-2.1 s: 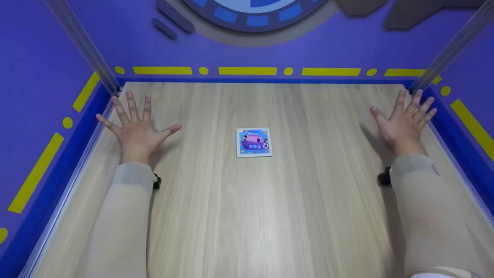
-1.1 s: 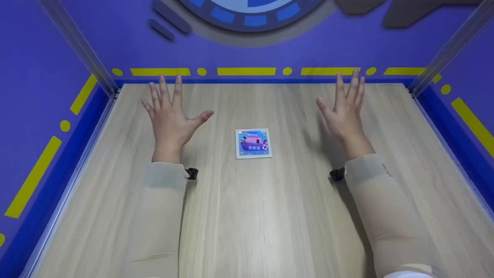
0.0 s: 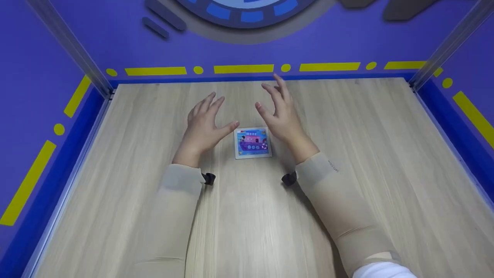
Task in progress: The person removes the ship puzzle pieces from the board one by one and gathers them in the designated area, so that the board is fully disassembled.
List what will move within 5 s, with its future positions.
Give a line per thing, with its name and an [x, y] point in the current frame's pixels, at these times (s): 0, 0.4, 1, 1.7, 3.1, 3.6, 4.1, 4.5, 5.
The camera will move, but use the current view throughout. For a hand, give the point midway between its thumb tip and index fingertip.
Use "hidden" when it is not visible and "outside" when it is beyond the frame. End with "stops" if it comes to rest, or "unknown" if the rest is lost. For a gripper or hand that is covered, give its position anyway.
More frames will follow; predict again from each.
left hand: [234, 113] [241, 128] [242, 141] [243, 143] [246, 147] stops
right hand: [262, 97] [260, 107] [256, 117] [249, 131] [250, 147] [251, 150] stops

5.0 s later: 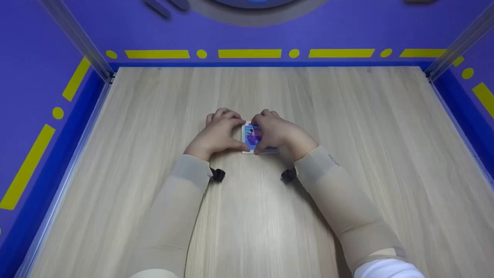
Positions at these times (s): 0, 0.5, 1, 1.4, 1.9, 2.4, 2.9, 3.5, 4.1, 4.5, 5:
right hand: [256, 142] [253, 142] [251, 130] [250, 130] [250, 129] [251, 130] [253, 131] [253, 131] stops

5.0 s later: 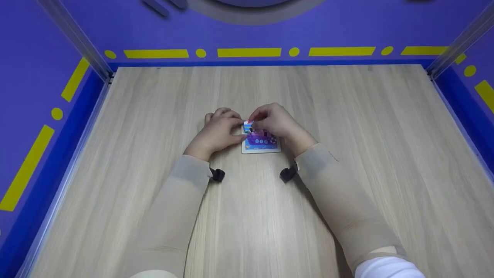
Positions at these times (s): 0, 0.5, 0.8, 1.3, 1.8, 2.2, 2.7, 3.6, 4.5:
light blue corner puzzle piece with white and red label: [248, 127] [248, 126] [249, 124] [267, 103] [299, 85] [313, 87] [317, 93] [318, 98] hidden
right hand: [254, 127] [254, 128] [255, 124] [271, 104] [304, 85] [319, 89] [324, 95] [325, 100] [305, 95]

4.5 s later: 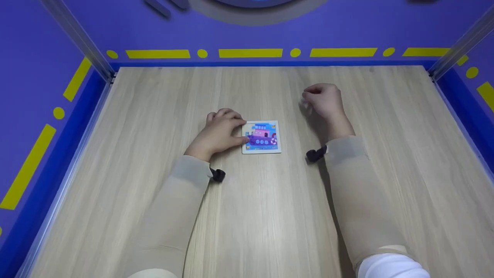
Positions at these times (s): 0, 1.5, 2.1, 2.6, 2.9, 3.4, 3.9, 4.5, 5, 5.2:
right hand: [306, 96] [262, 127] [261, 131] [261, 132] [260, 131] [262, 129] [261, 130] [263, 129] [263, 127] [264, 125]

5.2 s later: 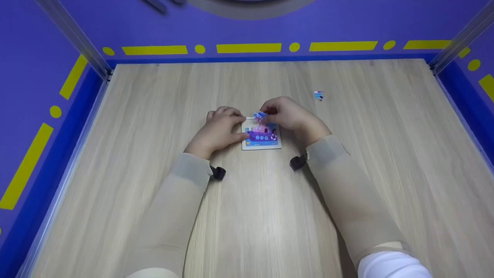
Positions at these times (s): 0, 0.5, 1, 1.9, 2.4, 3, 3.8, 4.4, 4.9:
blue puzzle piece with ship cabin windows: [260, 116] [265, 108] [285, 90] [331, 76] [334, 78] [329, 86] [336, 93] stops
right hand: [263, 121] [269, 114] [290, 95] [334, 79] [341, 78] [337, 87] [343, 96] [343, 97] [331, 82]

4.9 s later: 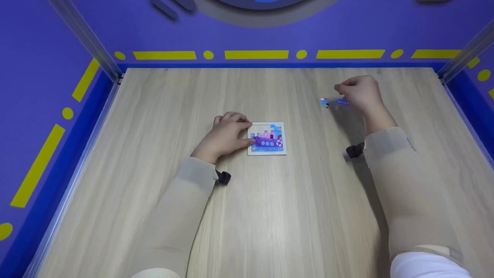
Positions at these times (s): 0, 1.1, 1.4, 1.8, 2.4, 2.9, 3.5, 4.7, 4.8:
right hand: [337, 90] [290, 110] [284, 116] [279, 128] [277, 136] [277, 138] [277, 138] [282, 128] [282, 128]

